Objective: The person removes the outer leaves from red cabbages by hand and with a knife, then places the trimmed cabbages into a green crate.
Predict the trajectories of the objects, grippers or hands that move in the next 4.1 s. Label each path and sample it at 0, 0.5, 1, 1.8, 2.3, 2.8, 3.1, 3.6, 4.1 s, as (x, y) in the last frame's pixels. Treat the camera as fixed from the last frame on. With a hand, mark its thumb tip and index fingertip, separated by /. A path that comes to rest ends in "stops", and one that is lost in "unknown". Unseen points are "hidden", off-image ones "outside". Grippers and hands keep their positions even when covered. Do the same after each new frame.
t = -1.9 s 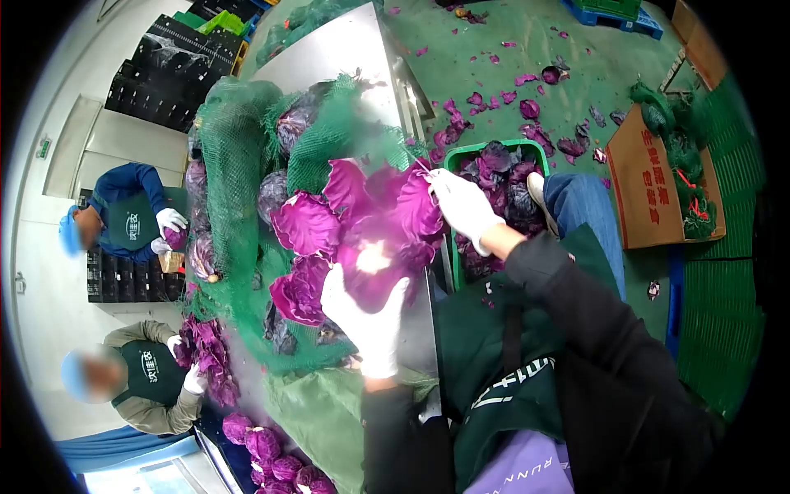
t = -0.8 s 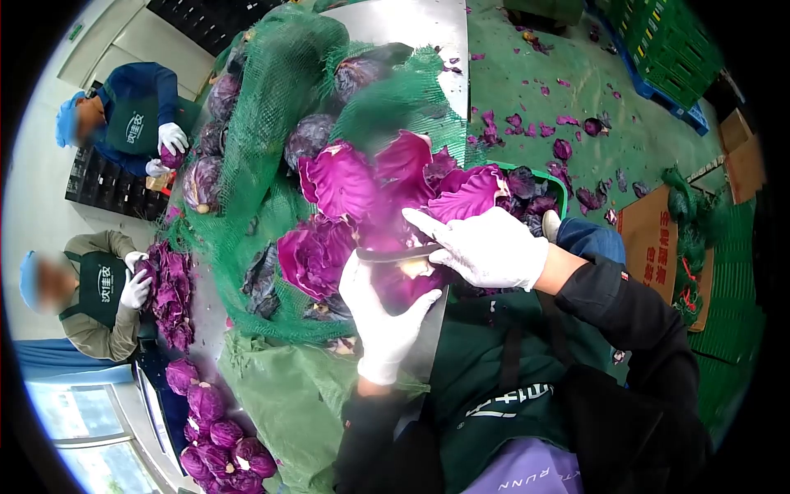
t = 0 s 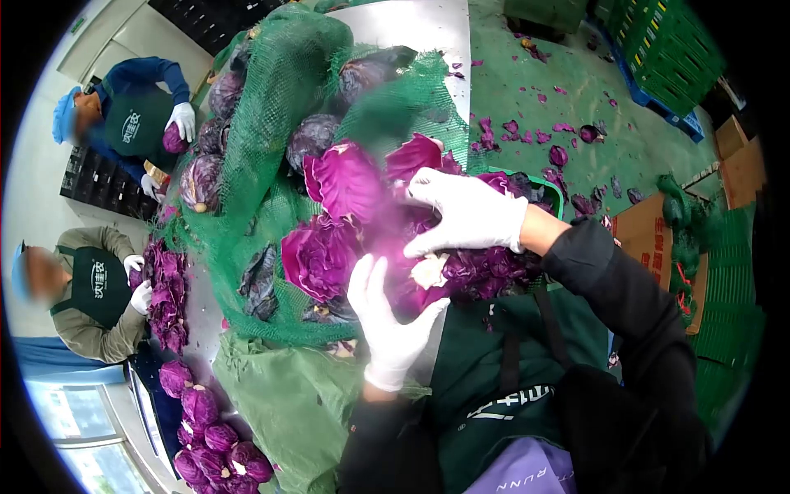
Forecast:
bright purple cabbage: (402, 266) (418, 275) (413, 307) (401, 297) stops
knife with wooden handle: (410, 204) (418, 172) (420, 162) (476, 257) (408, 283) (435, 292) (397, 322) (428, 311) (475, 265)
left hand: (439, 299)/(380, 260) (439, 316)/(390, 289) (419, 307)/(385, 268) (383, 282)/(355, 258) (402, 264)/(366, 250) (400, 271)/(366, 248) (409, 288)/(385, 254) (393, 270)/(361, 251) (387, 283)/(357, 260)
right hand: (407, 254)/(403, 194) (410, 212)/(426, 169) (415, 197)/(428, 172) (467, 295)/(462, 292) (420, 327)/(433, 294) (437, 326)/(446, 302) (433, 333)/(431, 323) (444, 325)/(442, 294) (474, 307)/(481, 242)

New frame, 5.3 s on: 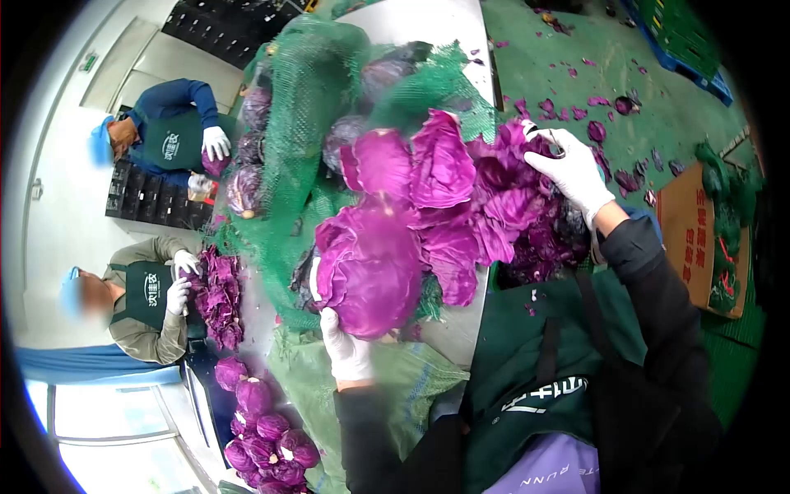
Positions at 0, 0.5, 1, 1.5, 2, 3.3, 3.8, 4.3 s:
bright purple cabbage: (370, 274) (451, 272) (435, 264) (442, 255) (446, 243) (432, 225) stops
knife with wooden handle: (543, 142) (508, 203) (496, 211) (497, 199) (479, 238) (494, 151) (448, 171) (432, 122)
left hand: (326, 310)/(326, 271) (388, 282)/(406, 251) (393, 275)/(434, 243) (394, 264)/(418, 241) (398, 257)/(421, 248) (470, 247)/(400, 216) (473, 245)/(391, 231) (464, 246)/(391, 227)
right hand: (528, 162)/(529, 145) (488, 225)/(490, 201) (494, 219)/(478, 188) (496, 203)/(506, 246) (476, 263)/(456, 211) (477, 172)/(478, 147) (440, 200)/(439, 187) (426, 148)/(436, 153)

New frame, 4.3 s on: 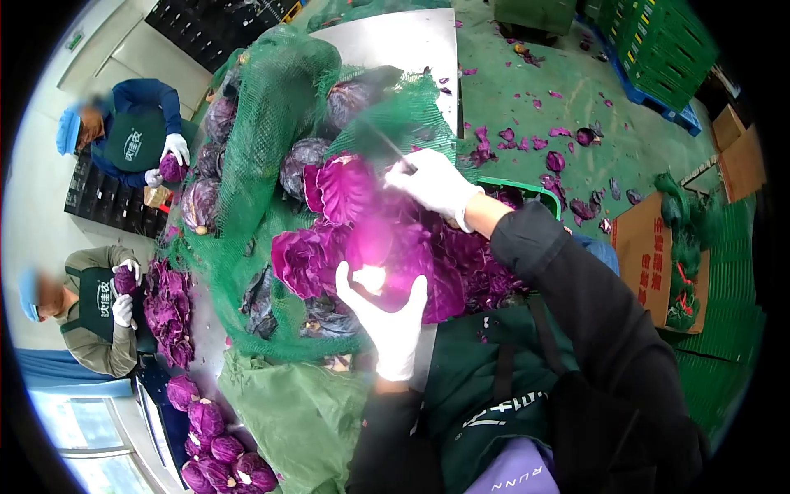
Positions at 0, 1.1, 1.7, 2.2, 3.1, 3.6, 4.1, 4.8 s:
bright purple cabbage: (385, 262) (380, 268) (357, 282) (300, 312) (277, 362) (249, 393) (184, 483) (199, 486)
knife with wooden handle: (395, 153) (397, 227) (430, 199) (406, 217) (297, 329) (364, 304) (388, 263) (396, 263)
pile of loose purple cabbage leaves: (377, 210) (377, 210) (377, 210) (401, 228) (401, 205) stops
left hand: (419, 281)/(346, 259) (420, 287)/(341, 268) (343, 306)/(313, 280) (298, 344)/(331, 303) (281, 381)/(308, 344) (246, 420)/(257, 373) outside/(183, 490) outside
right hand: (386, 180)/(395, 186) (390, 240)/(403, 229) (415, 216)/(407, 208) (412, 260)/(413, 198) (296, 381)/(281, 339) (330, 347)/(317, 324) (386, 298)/(382, 283) (390, 292)/(386, 278)

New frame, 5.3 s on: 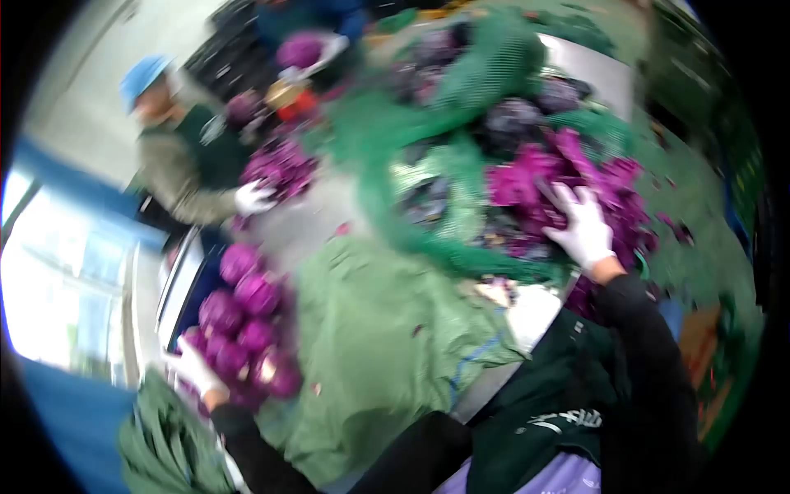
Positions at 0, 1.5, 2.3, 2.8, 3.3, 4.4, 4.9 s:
knife with wooden handle: (551, 196) hidden hidden hidden hidden (636, 299) (621, 250)
left hand: (180, 337)/(166, 340) (639, 365)/(647, 330) (625, 416)/(637, 384) (643, 434)/(657, 406) (668, 431)/(680, 405) (536, 198)/(521, 184) (521, 102)/(496, 117)
right hand: (552, 232)/(560, 185) (616, 303)/(604, 312) (601, 332)/(591, 337) (582, 319)/(574, 323) (598, 332)/(590, 335) (626, 302)/(625, 295) (618, 262)/(617, 247)

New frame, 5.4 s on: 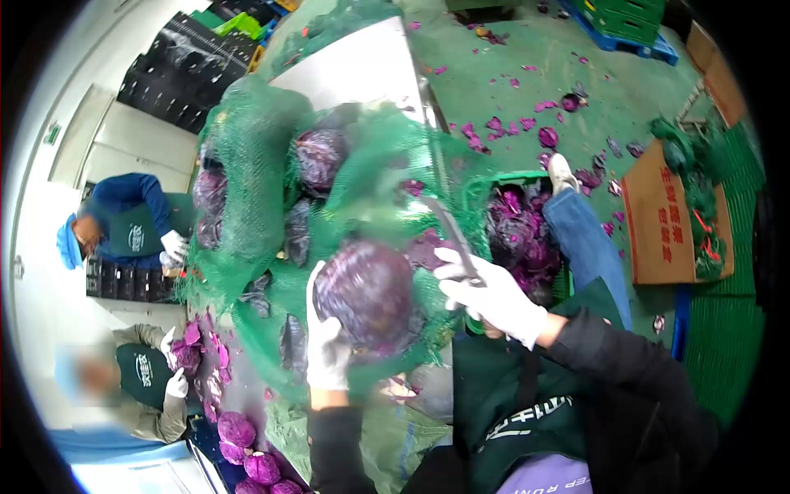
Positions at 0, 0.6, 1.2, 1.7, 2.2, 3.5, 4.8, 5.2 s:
knife with wooden handle: (458, 245) (474, 297) (467, 316) (464, 309) (459, 313) (448, 315) (416, 335) (390, 319)
dark purple cabbage: (365, 294) (430, 331) (433, 329) (428, 326) (426, 344) (416, 339) stops
left hand: (339, 321)/(322, 269) (439, 353)/(383, 311) (442, 346)/(386, 307) (435, 339)/(387, 303) (422, 374)/(374, 329) (415, 348)/(373, 335) (418, 348)/(376, 327) (415, 346)/(382, 323)
right hand: (447, 291)/(440, 266) (467, 325)/(463, 306) (496, 342)/(500, 329) (486, 330)/(478, 306) (469, 342)/(460, 297) (464, 332)/(446, 298) (456, 337)/(432, 302) (430, 330)/(424, 313)

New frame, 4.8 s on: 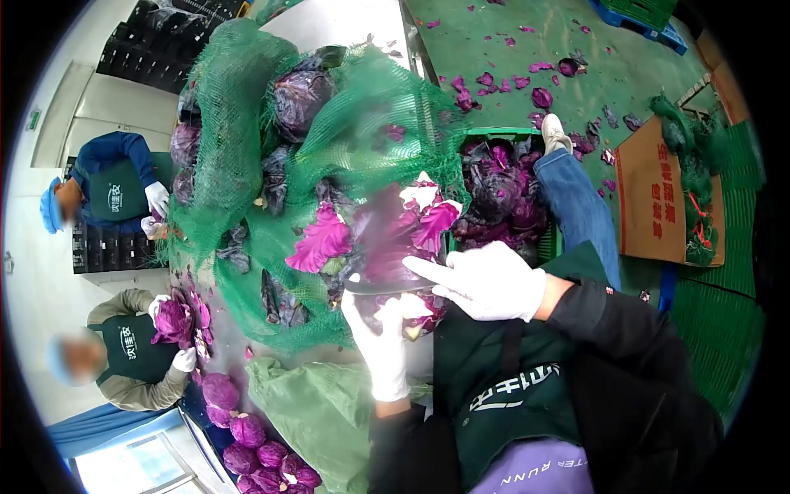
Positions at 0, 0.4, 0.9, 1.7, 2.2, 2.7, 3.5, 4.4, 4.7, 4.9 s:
knife with wooden handle: (395, 285) (366, 267) (433, 143) (463, 281) (386, 222) (414, 258) (430, 252) (412, 298) (449, 248) (446, 249)
dark purple cabbage: (397, 293) (397, 291) (399, 291) (398, 281) (386, 275) (392, 271) (397, 275) (392, 287) stops
left hand: (397, 301)/(353, 277) (394, 298)/(359, 272) (389, 306)/(351, 281) (374, 295)/(347, 277) (411, 301)/(345, 268) (432, 289)/(360, 247) (423, 295)/(352, 265) (378, 292)/(348, 277) (371, 297)/(347, 282) (369, 295)/(346, 282)
right hand: (438, 289)/(412, 250) (410, 280)/(403, 261) (435, 176)/(441, 170) (448, 292)/(453, 255) (386, 233)/(382, 215) (436, 276)/(423, 230) (424, 266)/(422, 230) (430, 314)/(426, 265) (457, 260)/(452, 228) (459, 263)/(450, 230)

